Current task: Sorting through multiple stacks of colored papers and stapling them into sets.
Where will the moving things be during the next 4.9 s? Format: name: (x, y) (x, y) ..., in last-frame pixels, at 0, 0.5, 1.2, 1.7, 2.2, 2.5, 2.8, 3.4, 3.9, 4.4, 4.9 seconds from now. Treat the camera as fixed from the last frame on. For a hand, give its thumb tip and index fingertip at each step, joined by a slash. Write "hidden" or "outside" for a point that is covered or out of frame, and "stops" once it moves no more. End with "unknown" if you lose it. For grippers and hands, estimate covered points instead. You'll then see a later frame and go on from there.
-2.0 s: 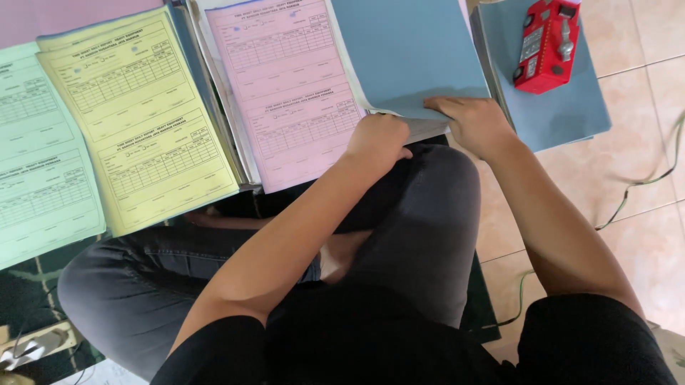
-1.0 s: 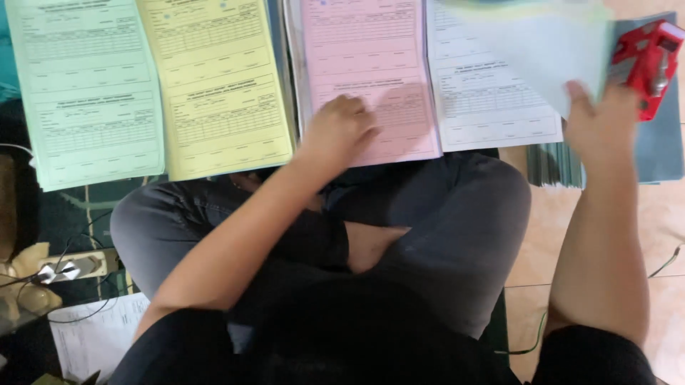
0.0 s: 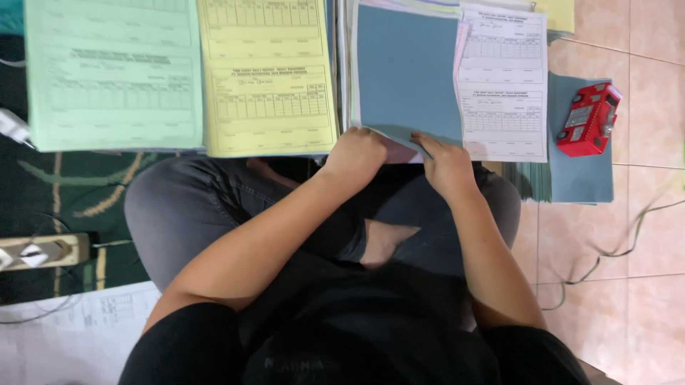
left hand: (381, 152)/(376, 151) (373, 152)/(373, 158) (373, 154)/(373, 159) (365, 148)/(367, 149) (376, 145)/(361, 128) (378, 146)/(363, 126) (379, 146)/(362, 126) (376, 146)/(361, 128) (376, 139)/(372, 127) (395, 155)/(369, 112) (396, 147)/(373, 114)
right hand: (429, 154)/(416, 138) (415, 164)/(417, 141) (415, 164)/(414, 142) (425, 153)/(425, 146) (436, 137)/(446, 163) (437, 137)/(447, 165) (435, 138)/(447, 166) (437, 137)/(448, 166) (436, 139)/(447, 167) (434, 139)/(441, 163) (433, 141)/(439, 159)

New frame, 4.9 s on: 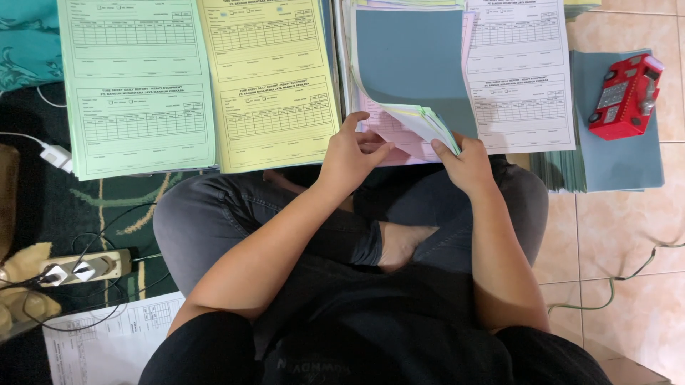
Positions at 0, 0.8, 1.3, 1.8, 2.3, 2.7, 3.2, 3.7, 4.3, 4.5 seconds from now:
left hand: (391, 148)/(367, 117) (385, 145)/(382, 137) (379, 151)/(354, 108) (384, 151)/(355, 106) (376, 147)/(353, 106) (380, 141)/(353, 110) (381, 145)/(354, 114) (392, 145)/(394, 135) (410, 168)/(404, 155) (412, 163)/(404, 159)
right hand: (435, 137)/(445, 155) (437, 139)/(445, 155) (426, 153)/(421, 139) (418, 156)/(422, 139) (419, 151)/(423, 140) (420, 154)/(425, 141) (418, 158)/(425, 141) (444, 138)/(451, 153) (448, 149)/(440, 138) (452, 148)/(444, 134)

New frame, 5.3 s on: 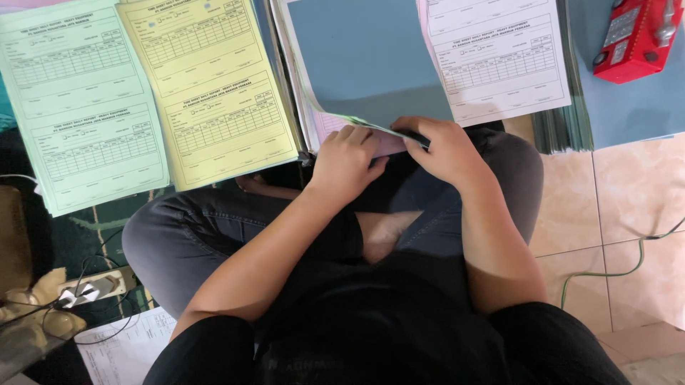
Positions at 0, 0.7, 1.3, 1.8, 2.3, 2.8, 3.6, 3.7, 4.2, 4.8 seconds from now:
bundle of colored papers with blue cover sheet: (364, 56) (361, 54) (361, 55) (363, 57) (368, 61) (366, 59) (371, 48) (374, 52) (364, 56) (206, 35)
left hand: (384, 160)/(374, 143) (386, 158)/(382, 142) (383, 154)/(380, 143) (384, 153)/(379, 145) (383, 163)/(374, 143) (382, 153)/(377, 142) (358, 149)/(364, 140) (353, 146)/(359, 142) (356, 125)/(357, 137) (226, 191)/(217, 185)
right hand: (407, 139)/(397, 125) (406, 137)/(394, 123) (405, 139)/(394, 125) (402, 151)/(394, 127) (405, 148)/(398, 128) (402, 154)/(396, 128) (422, 130)/(423, 117) (423, 128)/(420, 113) (406, 137)/(409, 116) (303, 90)/(263, 73)

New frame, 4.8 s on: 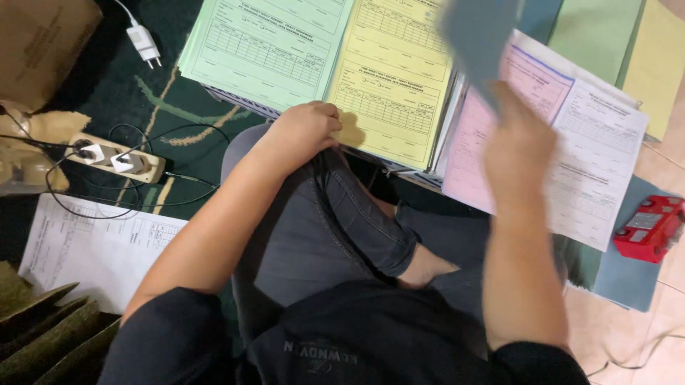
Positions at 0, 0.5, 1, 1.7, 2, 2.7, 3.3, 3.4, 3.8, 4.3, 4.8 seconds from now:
bundle of colored papers with blue cover sheet: (479, 32) (398, 57) (395, 65) (406, 56) (413, 55) (415, 54) (416, 55) (416, 55) (416, 53) (416, 52) (420, 61)
left hand: (335, 145)/(331, 134) (336, 138)/(331, 136) (334, 130)/(332, 129) (344, 123)/(346, 108) (345, 112)/(332, 100) (344, 119)/(337, 98) (345, 120)/(338, 100) (345, 120)/(338, 101) (343, 118)/(339, 104) (337, 117)/(340, 103) (358, 120)/(359, 120)
right hand: (512, 122)/(496, 90) (398, 134)/(390, 120) (376, 149)/(381, 127) (402, 131)/(405, 140) (407, 127)/(414, 148) (403, 125)/(412, 144) (405, 126)/(413, 147) (405, 126)/(412, 145) (406, 127)/(409, 130) (408, 129)/(410, 125) (393, 136)/(399, 123)

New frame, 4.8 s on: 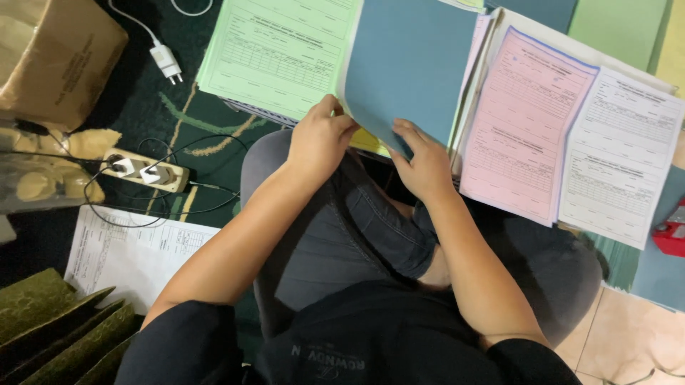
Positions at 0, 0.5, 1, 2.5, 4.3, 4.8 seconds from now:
bundle of colored papers with blue cover sheet: (411, 66) (415, 29) (281, 10) (297, 14) (316, 12) (616, 119)
left hand: (354, 127)/(354, 127) (248, 105)/(240, 76) (232, 111)/(228, 90) (209, 70)/(199, 59) (178, 140)/(141, 139) (538, 196)/(571, 207)
right hand: (389, 142)/(395, 128) (445, 81)/(450, 70) (289, 90)/(283, 86) (283, 88)/(289, 86) (319, 45)/(315, 34) outside

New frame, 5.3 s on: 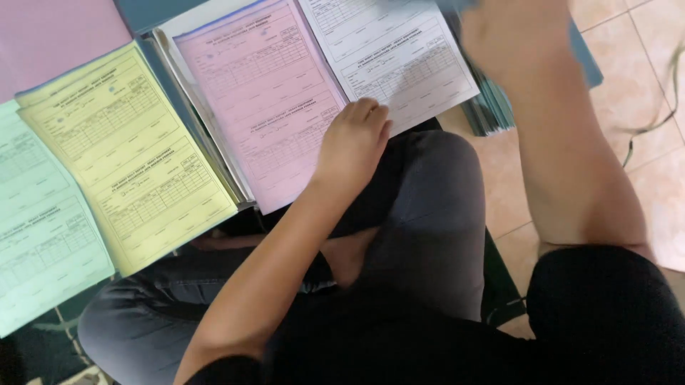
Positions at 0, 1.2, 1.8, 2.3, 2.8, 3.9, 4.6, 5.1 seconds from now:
bundle of colored papers with blue cover sheet: (449, 9) (417, 32) (268, 98) (272, 106) (268, 116) (96, 170) (120, 157) outside
left hand: (385, 126)/(384, 114) (401, 104)/(403, 109) (291, 209)/(282, 201) (284, 202)/(284, 202) (282, 204)/(278, 204) (129, 265)/(137, 265) (90, 273)/(102, 263) (63, 313)/(25, 277)
right hand: (485, 10)/outside (457, 95)/(440, 80) (334, 161)/(307, 154) (337, 165)/(339, 151) (324, 180)/(320, 166) (172, 209)/(153, 204) (183, 211)/(194, 193) outside

